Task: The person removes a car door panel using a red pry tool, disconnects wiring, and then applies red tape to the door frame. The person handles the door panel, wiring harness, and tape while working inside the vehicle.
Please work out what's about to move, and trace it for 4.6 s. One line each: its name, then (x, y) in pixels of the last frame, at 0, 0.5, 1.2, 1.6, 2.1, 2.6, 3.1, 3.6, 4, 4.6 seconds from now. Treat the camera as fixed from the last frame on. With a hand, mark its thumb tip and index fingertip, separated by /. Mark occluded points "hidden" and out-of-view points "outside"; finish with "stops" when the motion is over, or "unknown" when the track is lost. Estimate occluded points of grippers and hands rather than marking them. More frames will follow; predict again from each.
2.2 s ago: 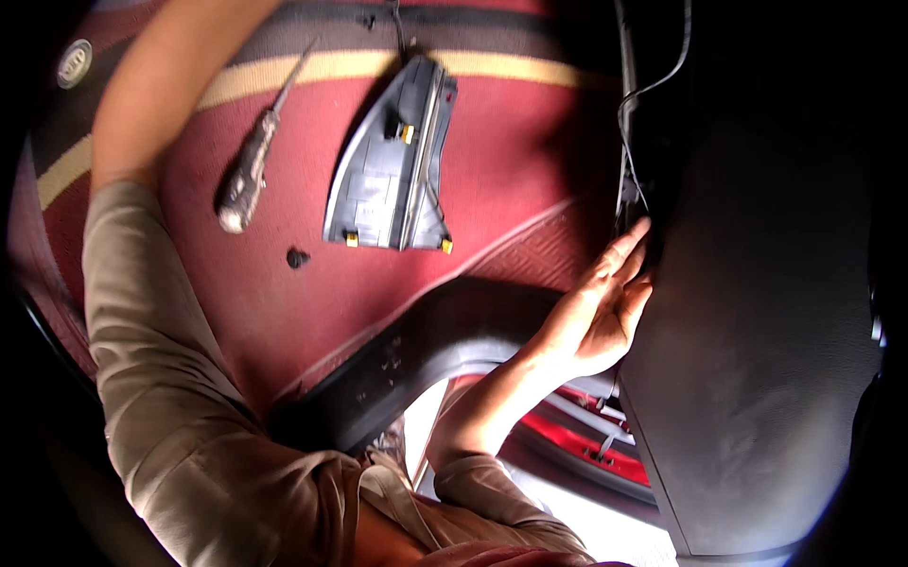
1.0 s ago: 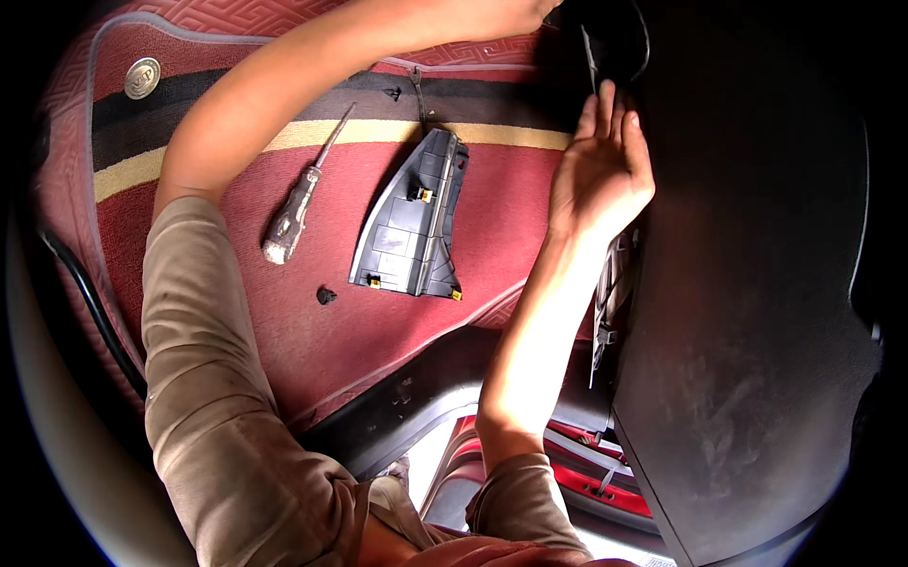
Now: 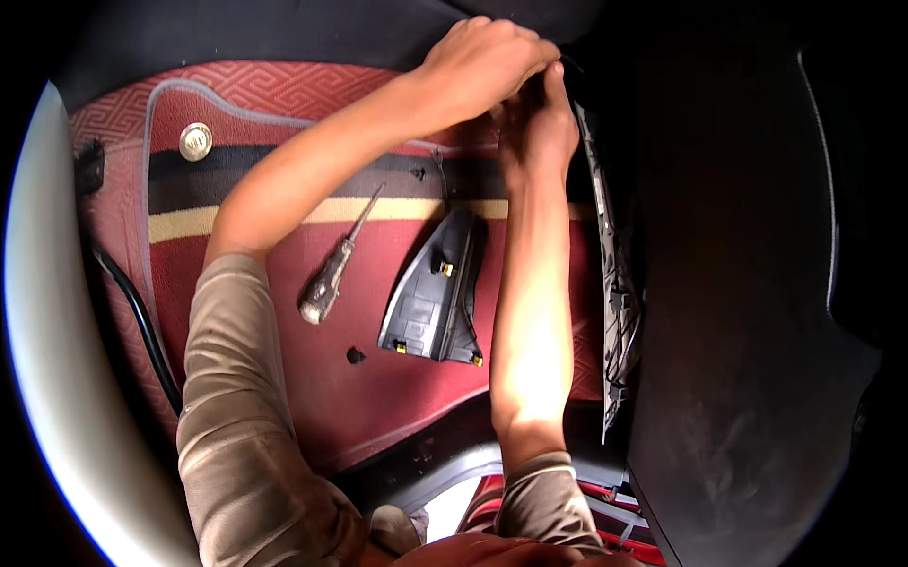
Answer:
thin black cable: (569, 61) (513, 35) (512, 34) (489, 31) (507, 34) (510, 36) (503, 32) (504, 46) (485, 38) (518, 51)
left hand: (537, 62)/(546, 51) (466, 6)/outside outside outside outside outside outside outside outside outside
right hand: (556, 65)/(528, 57) (575, 48)/(564, 39) (554, 64)/(542, 49) (495, 61)/(496, 54) (536, 43)/(561, 31) (529, 48)/(540, 35) (533, 54)/(553, 55) (482, 232)/(499, 205) stops

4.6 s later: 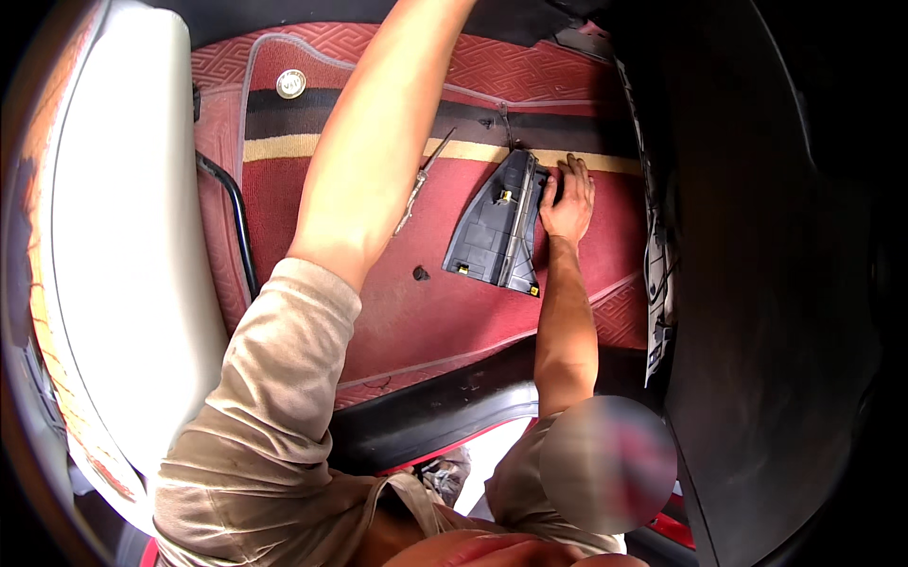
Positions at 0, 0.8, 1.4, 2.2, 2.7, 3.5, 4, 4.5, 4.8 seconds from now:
thin black cable: (565, 14) (552, 3) (551, 8) (555, 5) (557, 3) outside stops
right hand: (553, 178)/(562, 162) (553, 178)/(560, 164) (553, 180)/(560, 164) (551, 177)/(559, 163) (556, 173)/(562, 163) (605, 6)/(602, 2) stops

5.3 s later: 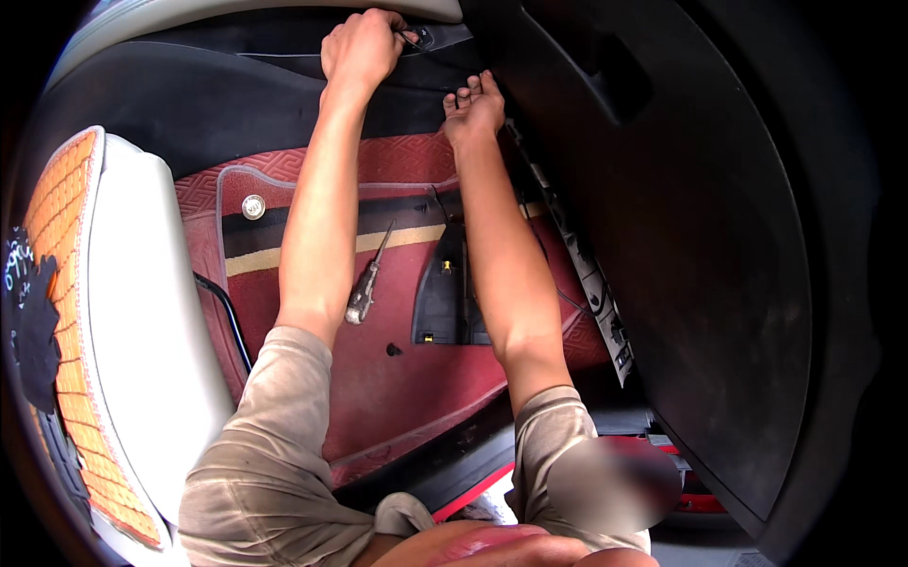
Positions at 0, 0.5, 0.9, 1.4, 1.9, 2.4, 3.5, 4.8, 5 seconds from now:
black plastic trim panel: (444, 291) (444, 291) (444, 291) (444, 291) (444, 291) (444, 291) (452, 261) (453, 151) (445, 148)
thin black cable: (437, 89) (442, 94) (440, 94) (441, 90) (438, 89) (426, 96) (565, 257) (565, 257) (540, 222)
left hand: (413, 34)/(400, 29) (392, 29)/(395, 26) (398, 26)/(398, 24) (411, 32)/(406, 29) (407, 29)/(401, 25) (371, 51)/(368, 25) (462, 238)/(452, 211) (462, 153)/(454, 135) (446, 147)/(439, 135)
right hand: (487, 74)/(482, 73) (474, 96)/(468, 97) (480, 105)/(466, 108) (454, 139)/(441, 142) (509, 271)/(510, 268) (505, 287)/(507, 281) (498, 269)/(488, 260) (508, 188)/(521, 179) (519, 180)/(536, 165)

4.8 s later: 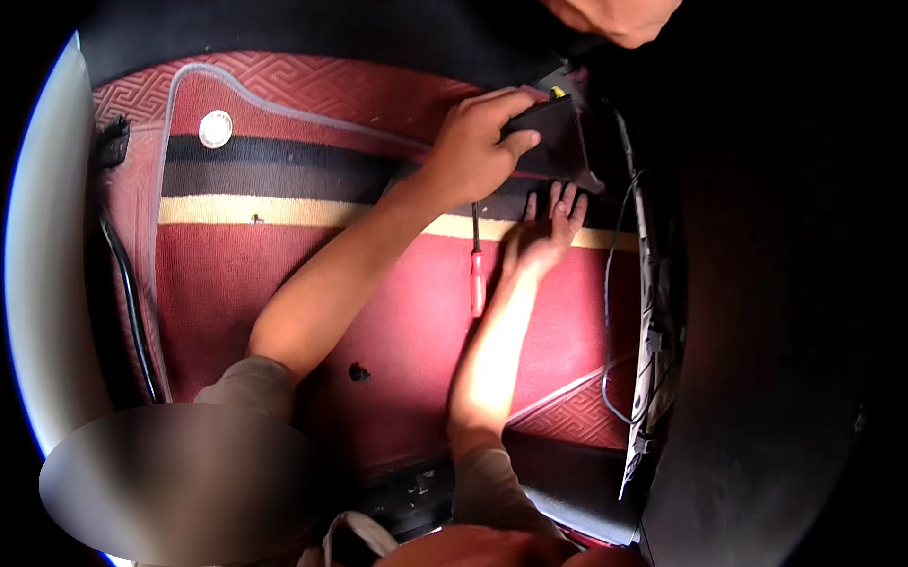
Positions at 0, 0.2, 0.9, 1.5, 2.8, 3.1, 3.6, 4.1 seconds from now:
black plastic trim panel: (550, 135) (540, 120) (541, 131) (542, 140) (543, 142) (540, 157) (518, 169) (513, 175)
thin black cable: (610, 269) (600, 264) (621, 299) (637, 328) (641, 370) hidden hidden hidden
left hand: (537, 137)/(534, 107) (518, 119)/(512, 99) (532, 130)/(530, 101) (529, 128)/(521, 101) (524, 139)/(523, 114) (520, 140)/(521, 111) (495, 132)/(479, 101) (490, 137)/(461, 91)
right hand: (570, 201)/(582, 191) (599, 204)/(620, 188) (652, 369)/(637, 328) (652, 357)/(661, 329) (648, 409)/(655, 354) (409, 351)/(452, 330) (404, 335)/(459, 315) (396, 321)/(429, 295)

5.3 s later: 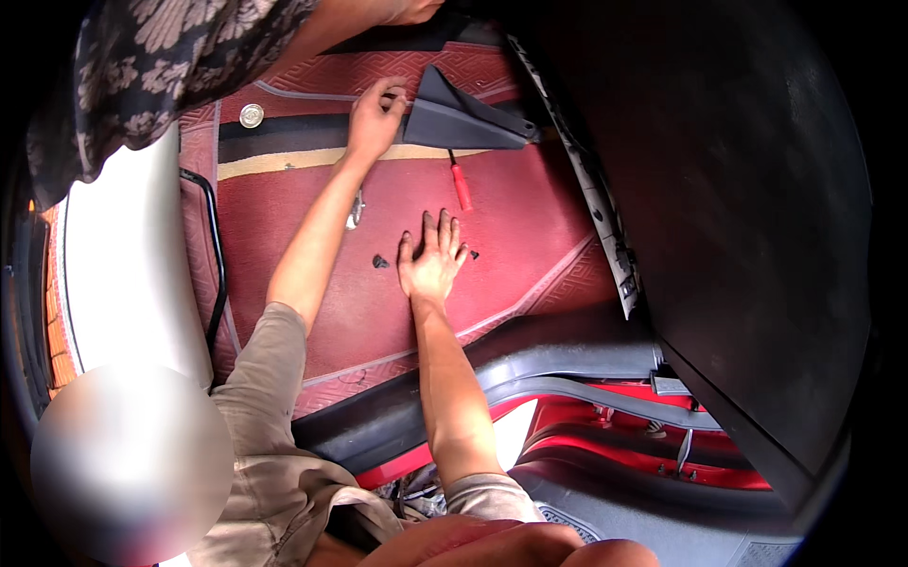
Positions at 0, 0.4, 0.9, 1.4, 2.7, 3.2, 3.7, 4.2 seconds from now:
left hand: (403, 98)/(402, 81) (405, 102)/(407, 84) (404, 117)/(407, 100) (346, 284)/(341, 262) (378, 317)/(376, 298) stops

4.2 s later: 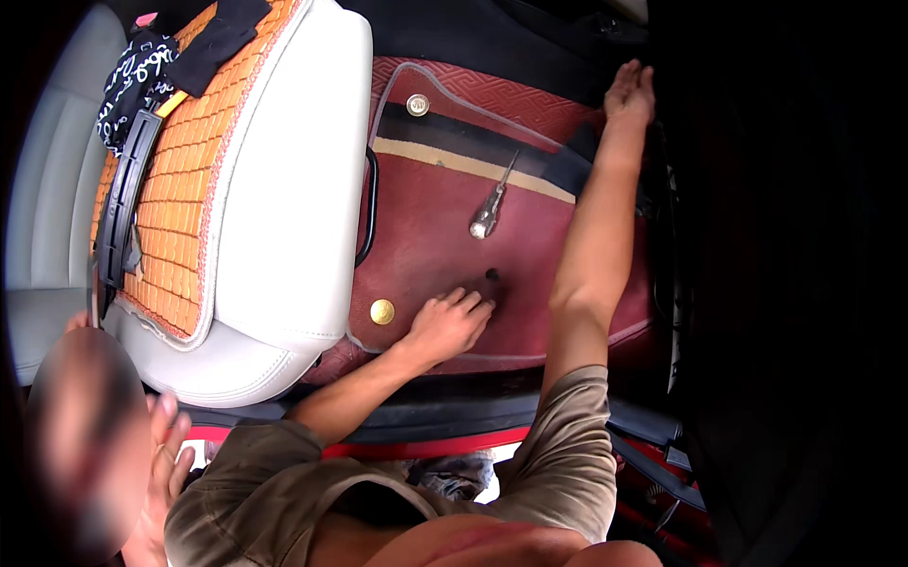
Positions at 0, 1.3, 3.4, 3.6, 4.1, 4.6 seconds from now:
left hand: (480, 321)/(486, 305) (484, 334)/(485, 323) (486, 348)/(493, 333) (486, 349)/(493, 335) (494, 337)/(495, 326) (495, 336)/(495, 324)
right hand: (649, 70)/(643, 62) (655, 54)/(648, 55) (646, 73)/(654, 76) (630, 65)/(652, 65) (610, 76)/(653, 65) (606, 80)/(652, 67)

